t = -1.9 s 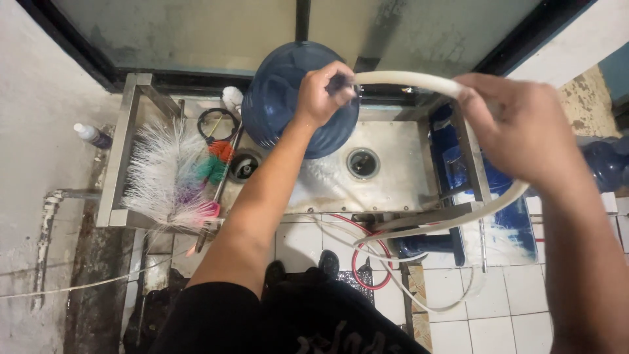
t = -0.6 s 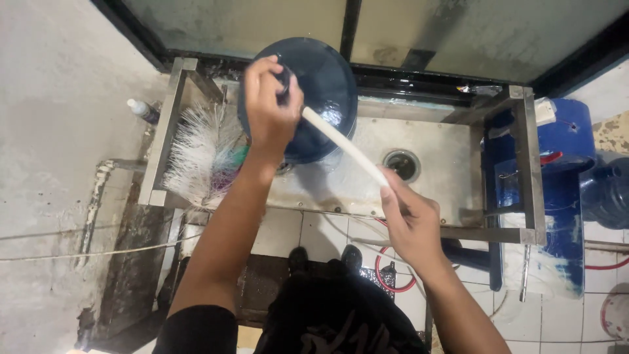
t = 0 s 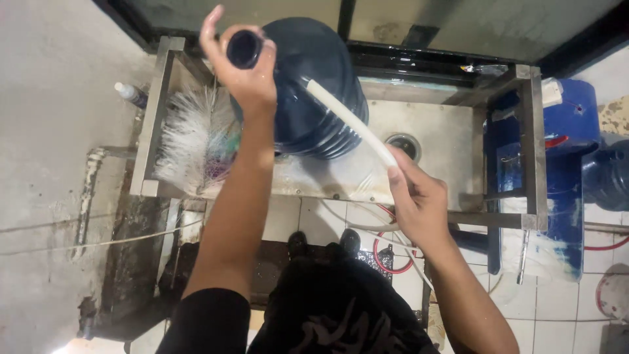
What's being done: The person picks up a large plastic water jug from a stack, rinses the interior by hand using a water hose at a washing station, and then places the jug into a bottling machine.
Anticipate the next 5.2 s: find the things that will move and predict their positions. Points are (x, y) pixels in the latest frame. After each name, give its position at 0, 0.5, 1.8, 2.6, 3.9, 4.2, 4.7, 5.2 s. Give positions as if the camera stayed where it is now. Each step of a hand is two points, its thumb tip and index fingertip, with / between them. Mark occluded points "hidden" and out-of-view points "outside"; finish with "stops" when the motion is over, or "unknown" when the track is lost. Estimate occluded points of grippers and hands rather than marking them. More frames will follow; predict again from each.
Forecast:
large blue plastic water jug: (303, 90) (305, 95) (276, 167) (336, 114) (326, 123) (385, 186) outside outside
white water hose: (385, 157) (409, 168) (420, 175) (403, 159) (422, 178) stops
left hand: (274, 44)/(226, 12) (264, 32)/(235, 14) (205, 184)/(192, 178) (309, 93)/(290, 89) (331, 85)/(309, 64) (377, 192)/(375, 171) (509, 324)/(525, 298) (546, 303)/(536, 297)
right hand: (391, 167)/(387, 144) (415, 186)/(412, 165) (421, 178)/(415, 171) (411, 114)/(417, 110) (382, 278)/(394, 270) (395, 350)/(399, 347) outside outside

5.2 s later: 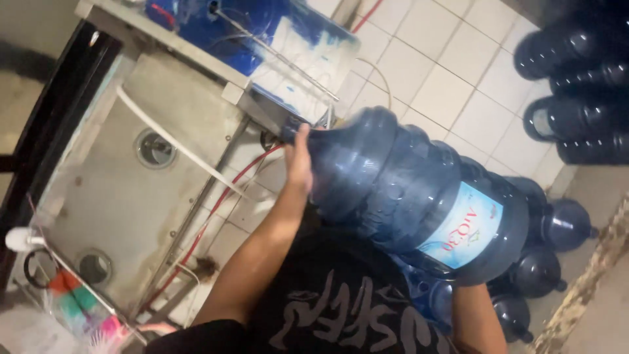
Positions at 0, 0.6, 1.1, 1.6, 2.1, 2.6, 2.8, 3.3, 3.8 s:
large blue plastic water jug: (413, 197) (430, 179) (425, 141) (409, 118) (338, 68) (315, 73) (310, 67) (295, 50) (291, 53)
left hand: (305, 128)/(310, 125) (368, 109)/(358, 117) (359, 106)/(339, 119) (342, 84)/(323, 91) (318, 55)/(297, 37) (258, 224)/(253, 226) (284, 279)/(284, 284) (150, 160)/(146, 159) outside
right hand: (471, 203)/(455, 194) (465, 188)/(453, 181) (457, 137)/(445, 136) (444, 117)/(433, 117) (373, 87)/(364, 86) (358, 57)/(347, 63) (351, 55)/(346, 63) (349, 53)/(348, 57) (351, 52)/(351, 59)

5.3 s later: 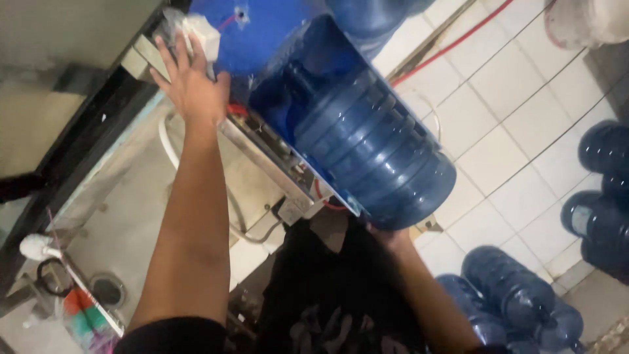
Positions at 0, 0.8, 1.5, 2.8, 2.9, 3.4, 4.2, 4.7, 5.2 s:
left hand: (226, 77)/(193, 34) (229, 78)/(197, 37) (229, 77)/(196, 34) (226, 78)/(200, 40) (225, 78)/(197, 34) (224, 79)/(194, 40) (223, 75)/(197, 35) (225, 80)/(198, 45) (228, 79)/(199, 39)
right hand: (398, 200)/(379, 199) (405, 196)/(386, 193) (412, 186)/(390, 182) (438, 200)/(416, 204) (440, 199)/(428, 199) (428, 161)/(423, 159) (376, 230)/(418, 223) (450, 187)/(422, 175) (438, 211)/(442, 200)

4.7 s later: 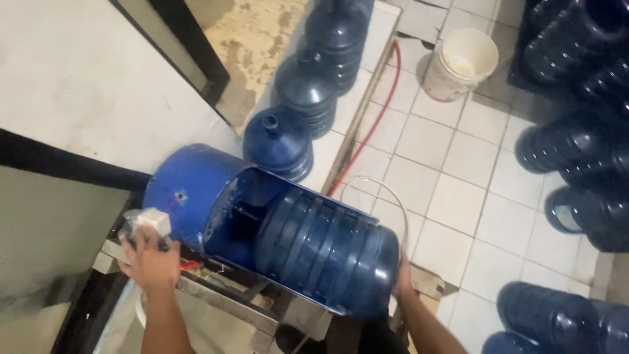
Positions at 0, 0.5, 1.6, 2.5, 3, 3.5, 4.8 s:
large blue plastic water jug: (324, 252) (324, 246) (326, 247) (323, 242) (326, 248) (332, 247) outside
left hand: (177, 242)/(149, 226) (177, 241)/(147, 222) (177, 241)/(145, 223) (175, 240)/(130, 221) (170, 232)/(140, 217) (290, 212)/(269, 212) (465, 294)/(424, 285)
right hand: (402, 247)/(377, 247) (395, 274)/(397, 262) (384, 244)/(399, 232) (364, 287)/(394, 263) (384, 223)/(379, 225) (368, 247)/(358, 249) (567, 344)/(546, 332)

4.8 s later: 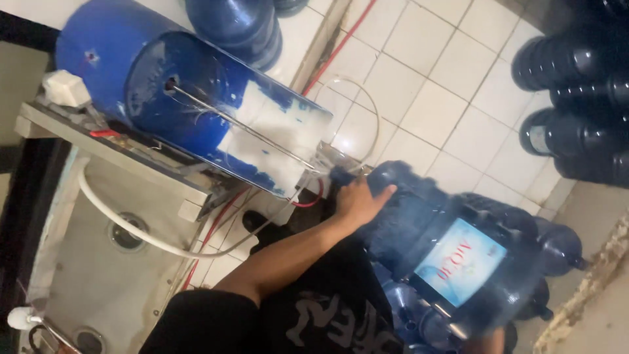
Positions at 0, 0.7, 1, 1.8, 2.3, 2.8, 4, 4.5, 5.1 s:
large blue plastic water jug: (447, 251) (583, 224) (488, 200) outside outside outside (0, 292) outside outside
white water hose: (138, 234) (138, 234) (138, 234) (138, 234) (138, 234) (138, 234) (138, 234) (182, 259) (148, 203)
left hand: (394, 188)/(362, 179) (412, 133)/(430, 139) (399, 140)/(424, 147) (184, 282)/(221, 260) outside outside/(0, 335) outside outside outside
right hand: (473, 236)/(462, 226) outside outside outside outside outside (35, 249)/(25, 229) (171, 225)/(175, 220) (166, 196)/(172, 189)

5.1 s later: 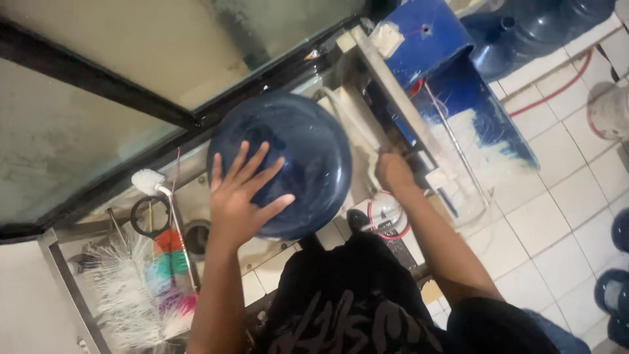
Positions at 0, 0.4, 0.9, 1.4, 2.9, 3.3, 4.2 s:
large blue plastic water jug: (280, 165) (300, 161) (294, 159) (290, 165) (296, 178) (310, 183) (297, 193)
white water hose: (374, 157) (364, 140) (335, 281) stops
red valve lever: (417, 88) (417, 88) (419, 97) (422, 105) (418, 123) stops
left hand: (292, 198)/(280, 164) (297, 171)/(296, 154) (296, 169)/(294, 156) (291, 171)/(291, 156) (343, 148)/(314, 101) (413, 239)/(387, 221) (380, 173)/(365, 143)
right hand: (382, 161)/(383, 157) (357, 146)/(358, 137) (415, 79)/(419, 69) (410, 90)/(409, 98) (353, 245)/(352, 204) (349, 113)/(351, 78) (334, 245)/(321, 224)

